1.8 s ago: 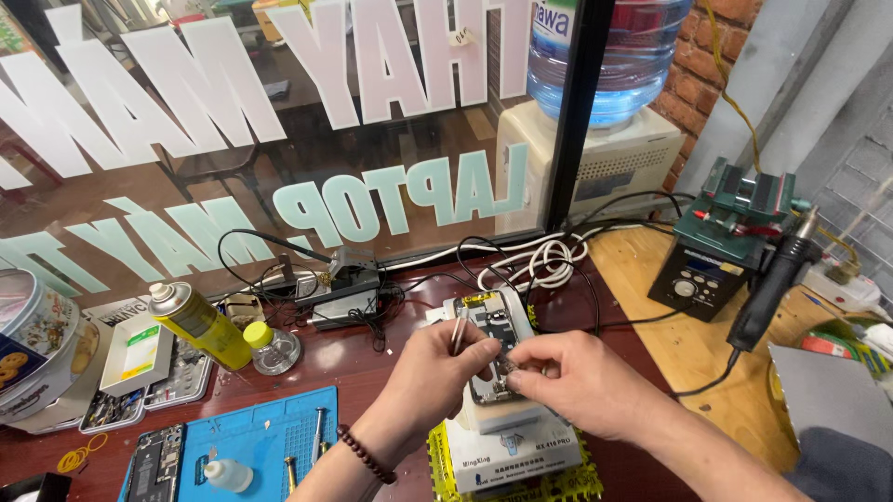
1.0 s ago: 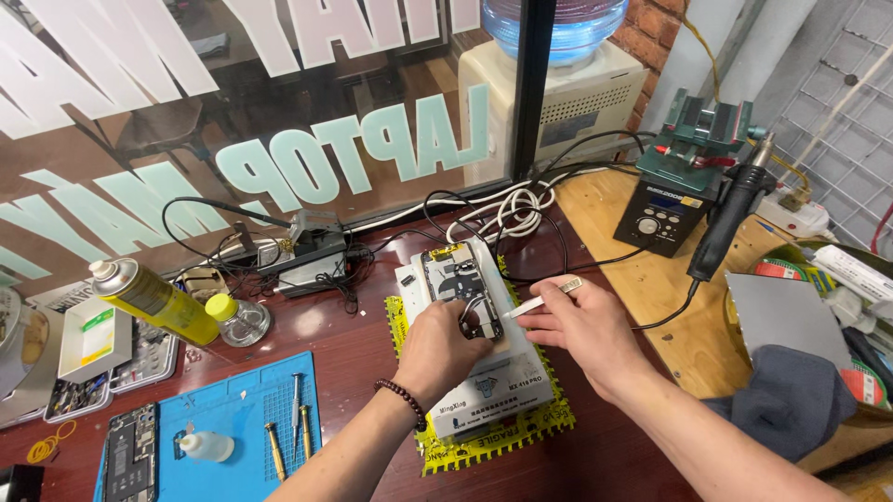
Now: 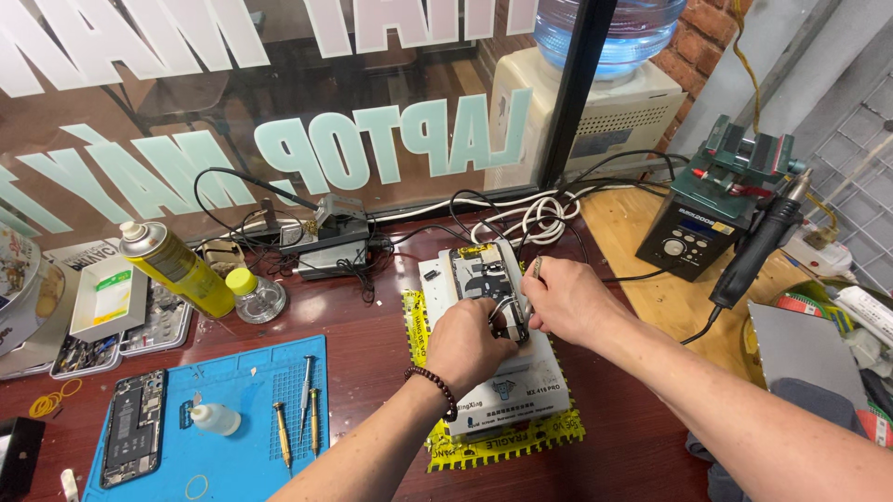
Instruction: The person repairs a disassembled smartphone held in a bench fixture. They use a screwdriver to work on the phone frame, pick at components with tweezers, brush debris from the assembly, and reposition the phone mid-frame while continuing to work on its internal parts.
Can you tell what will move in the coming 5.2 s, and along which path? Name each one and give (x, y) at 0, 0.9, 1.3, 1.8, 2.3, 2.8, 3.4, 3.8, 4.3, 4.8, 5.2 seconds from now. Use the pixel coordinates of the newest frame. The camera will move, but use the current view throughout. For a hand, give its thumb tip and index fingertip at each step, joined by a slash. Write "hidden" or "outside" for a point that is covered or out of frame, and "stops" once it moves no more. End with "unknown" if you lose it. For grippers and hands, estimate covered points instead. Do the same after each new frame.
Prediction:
silver perforated tweezers: (534, 283) (550, 290) (550, 290) (551, 291) (551, 288) (553, 288) (550, 288) (548, 284) (534, 287) (520, 278) (531, 260)
right hand: (527, 280)/(529, 295) (543, 279)/(541, 293) (519, 278)/(528, 288) (547, 283)/(541, 297) (540, 283)/(541, 301) (546, 283)/(540, 294) (543, 280)/(537, 293) (543, 274)/(540, 290) (533, 273)/(528, 286) (514, 275)/(519, 284) (529, 257)/(528, 268)

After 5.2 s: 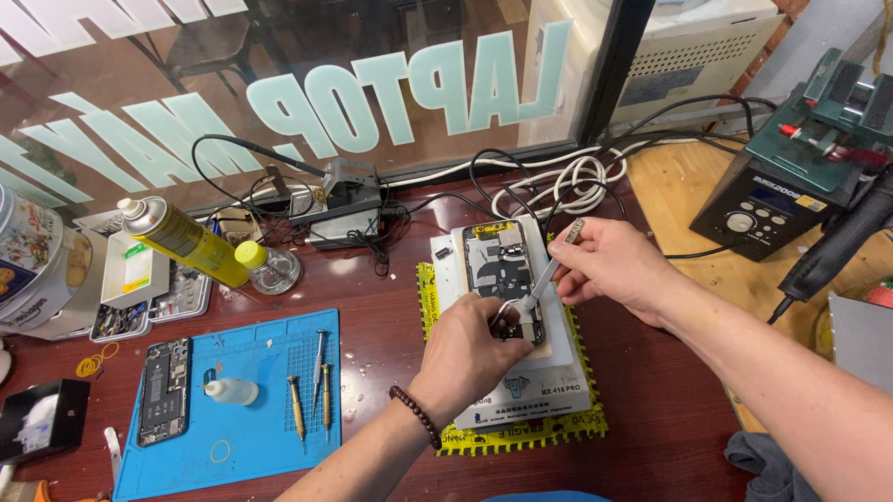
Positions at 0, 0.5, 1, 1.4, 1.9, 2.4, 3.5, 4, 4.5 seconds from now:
silver perforated tweezers: (553, 265) (511, 299) (339, 364) (272, 386) hidden hidden (266, 410) stops
grey precision screwdriver: (318, 363) (318, 363) (318, 363) (318, 363) (318, 363) (314, 347) (576, 371) (566, 349) (530, 308)
left hand: (523, 347)/(508, 327) (488, 298)/(508, 310) (348, 366)/(355, 356) (262, 412)/(266, 402) (284, 394)/(282, 393) (313, 375)/(306, 369) (529, 418)/(522, 425) (519, 398)/(514, 407) (467, 388)/(472, 378)
right hand: (556, 247)/(555, 259) (507, 293)/(521, 301) (427, 351)/(434, 357) (402, 340)/(408, 350) (487, 308)/(489, 321) (566, 291)/(563, 301) (609, 353)/(594, 348) (600, 333)/(583, 324) (556, 283)/(541, 284)

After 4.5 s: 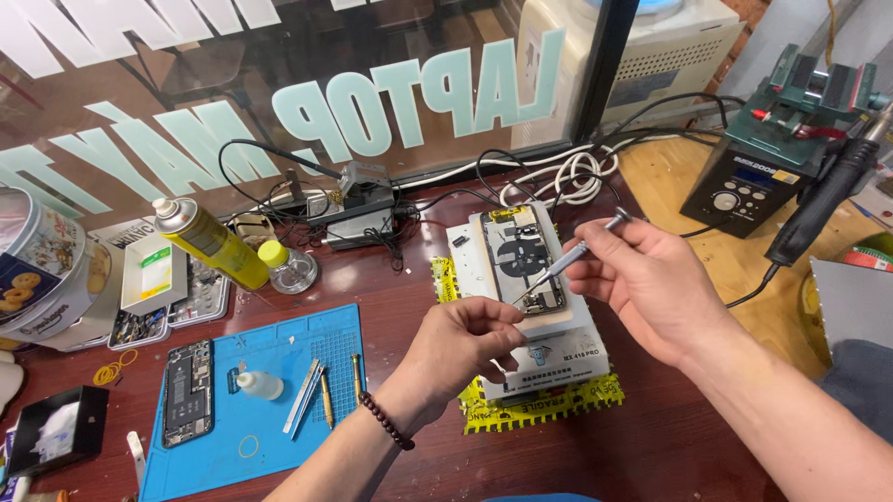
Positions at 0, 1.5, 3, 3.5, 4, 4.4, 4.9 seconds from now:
grey precision screwdriver: (568, 259) (579, 271) (560, 276) (582, 271) (571, 277) (550, 273) (554, 277)
left hand: (514, 337)/(517, 330) (546, 318)/(539, 296) (547, 318)/(542, 297) (547, 318)/(540, 296) (547, 319)/(540, 299) (544, 316)/(539, 296) (545, 313)/(545, 305)
right hand: (594, 229)/(578, 235) (576, 268)/(571, 241) (557, 266)/(545, 254) (577, 254)/(562, 245) (562, 259)/(551, 250) (544, 248)/(536, 240) (555, 264)/(533, 254)

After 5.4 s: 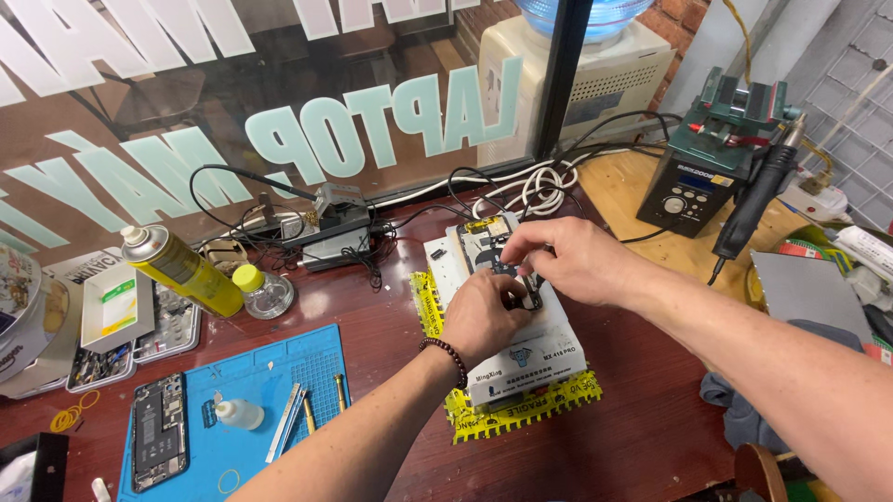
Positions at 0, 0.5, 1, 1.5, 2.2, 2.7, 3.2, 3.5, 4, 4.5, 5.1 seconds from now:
grey precision screwdriver: (534, 276) (627, 266) (604, 278) (558, 248) (532, 236) (512, 231) (510, 233) (516, 235) stops
left hand: (531, 319)/(521, 297) (527, 314)/(517, 295) (476, 302)/(465, 319) (477, 297)/(468, 296) (481, 295)/(455, 271) (481, 296)/(459, 270) (480, 296)/(456, 277) (481, 294)/(459, 280) stops
right hand: (537, 259)/(508, 256) (646, 253)/(637, 255) (612, 274)/(604, 283) (569, 246)/(558, 255) (556, 224)/(547, 229) (558, 213)/(551, 220) (560, 213)/(554, 220) (561, 218)/(556, 225) stops

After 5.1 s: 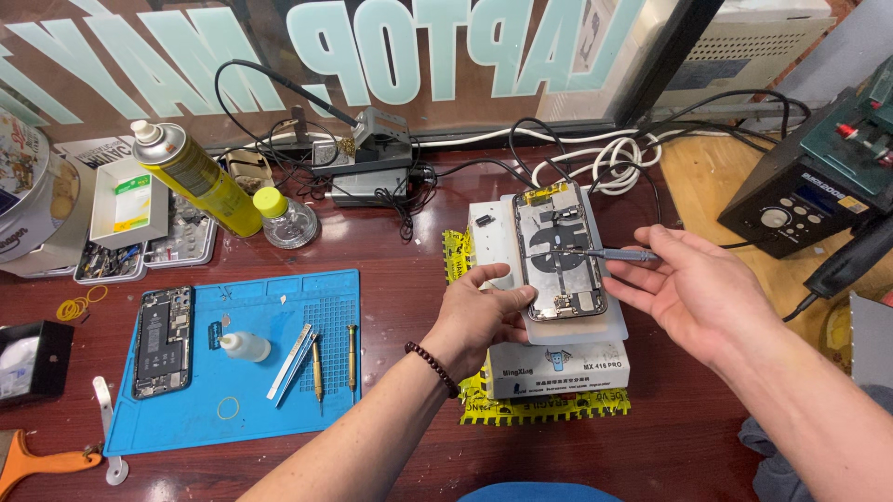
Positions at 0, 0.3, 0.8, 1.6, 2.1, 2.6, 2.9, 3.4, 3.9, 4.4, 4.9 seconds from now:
grey precision screwdriver: (618, 255) (622, 247) (433, 307) (341, 393) stops
gold precision screwdriver: (317, 370) (317, 370) (317, 370) (320, 349) (402, 277) (622, 253) (658, 296) (644, 302) (631, 308) (608, 306) (620, 306)
phone mid-frame with round black coil: (560, 252) (559, 259) (559, 263) (559, 263) (559, 263) (559, 263) (569, 278) (564, 271) stops
left hand: (531, 291)/(509, 272) (536, 291)/(511, 270) (418, 274)/(424, 290) (324, 361)/(313, 358) (407, 293)/(406, 280) (542, 314)/(530, 279) (576, 346)/(568, 298) (576, 339)/(573, 308) stops
right hand: (655, 231)/(645, 234) (662, 222)/(646, 224) (471, 300)/(466, 286) (512, 301)/(496, 295) (485, 302)/(477, 285) (628, 236)/(624, 223) (653, 288)/(659, 246) (637, 293)/(641, 257) (625, 300)/(621, 269) (613, 286)/(607, 278) (612, 280)/(629, 277)

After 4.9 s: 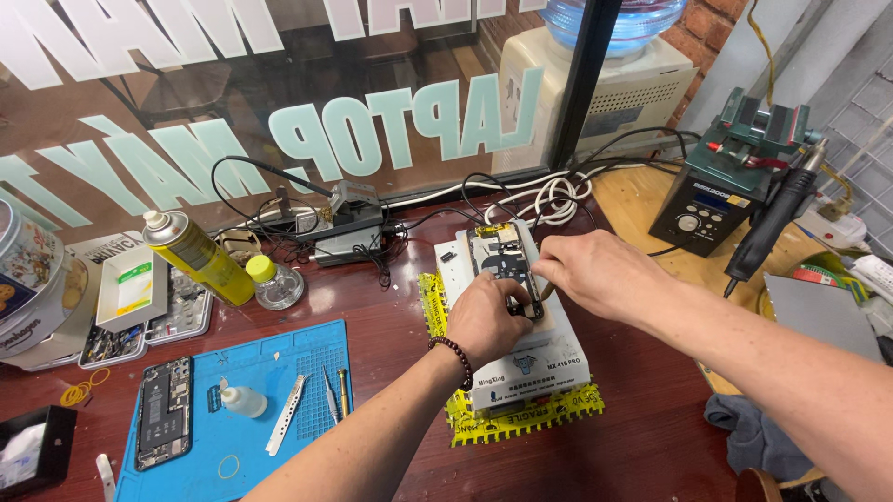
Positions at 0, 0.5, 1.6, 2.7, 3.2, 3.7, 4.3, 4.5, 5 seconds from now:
grey precision screwdriver: (331, 395) (331, 395) (331, 395) (331, 395) (331, 395) (327, 374) (420, 280) (469, 285) (589, 269)
gold precision screwdriver: (548, 289) (538, 287) (552, 277) (457, 345) (325, 398) hidden hidden hidden (304, 429)
left hand: (527, 329)/(524, 308) (527, 326)/(524, 307) (527, 324)/(527, 306) (413, 327)/(442, 335) (329, 370)/(338, 382) (331, 394)/(321, 389) (442, 291)/(434, 285) (442, 266)/(452, 273) (530, 306)/(517, 295)
right hand: (538, 269)/(553, 267) (540, 270)/(533, 266) (553, 270)/(542, 258) (478, 368)/(467, 346) (483, 387)/(476, 378) (473, 360)/(457, 350) (458, 315)/(451, 271) (508, 312)/(493, 300) (579, 252)/(578, 241)

